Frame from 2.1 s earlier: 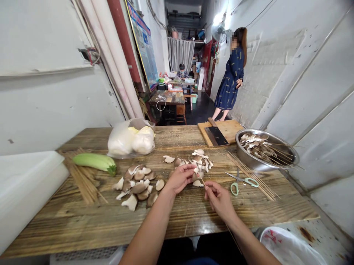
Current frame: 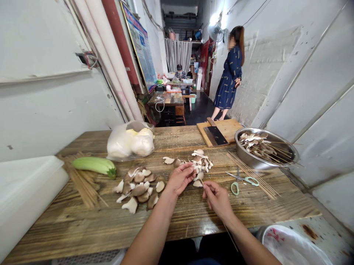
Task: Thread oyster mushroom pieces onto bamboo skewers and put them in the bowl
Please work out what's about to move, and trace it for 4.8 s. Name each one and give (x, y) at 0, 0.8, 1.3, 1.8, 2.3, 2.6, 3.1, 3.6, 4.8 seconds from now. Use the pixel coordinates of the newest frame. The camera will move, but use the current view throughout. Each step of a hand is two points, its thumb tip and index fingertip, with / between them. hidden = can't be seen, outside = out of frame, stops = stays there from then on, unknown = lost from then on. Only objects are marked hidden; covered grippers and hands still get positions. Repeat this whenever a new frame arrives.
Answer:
bamboo skewer: (217, 211) (214, 207) (200, 186) (203, 178) (207, 174) (206, 175) (206, 176) (204, 187) (204, 188)
oyster mushroom piece: (195, 169) (198, 174) (184, 166) (195, 172) (200, 175) (200, 176) (199, 176) (193, 178) (192, 178)
oyster mushroom piece: hidden hidden hidden hidden hidden (185, 174) (183, 167) (177, 168) (176, 169)
left hand: (194, 169)/(193, 165) (198, 172)/(197, 168) (183, 162)/(181, 160) (194, 167)/(194, 167) (182, 174)/(187, 172) (186, 180)/(189, 175) (185, 168)/(181, 166) (177, 161)/(175, 159) (174, 160)/(172, 160)
right hand: (204, 185)/(202, 186) (204, 180)/(201, 182) (194, 176)/(192, 180) (199, 173)/(197, 178) (203, 167)/(201, 170) (202, 168)/(200, 172) (201, 171)/(199, 175) (195, 180)/(195, 184) (196, 180)/(195, 185)

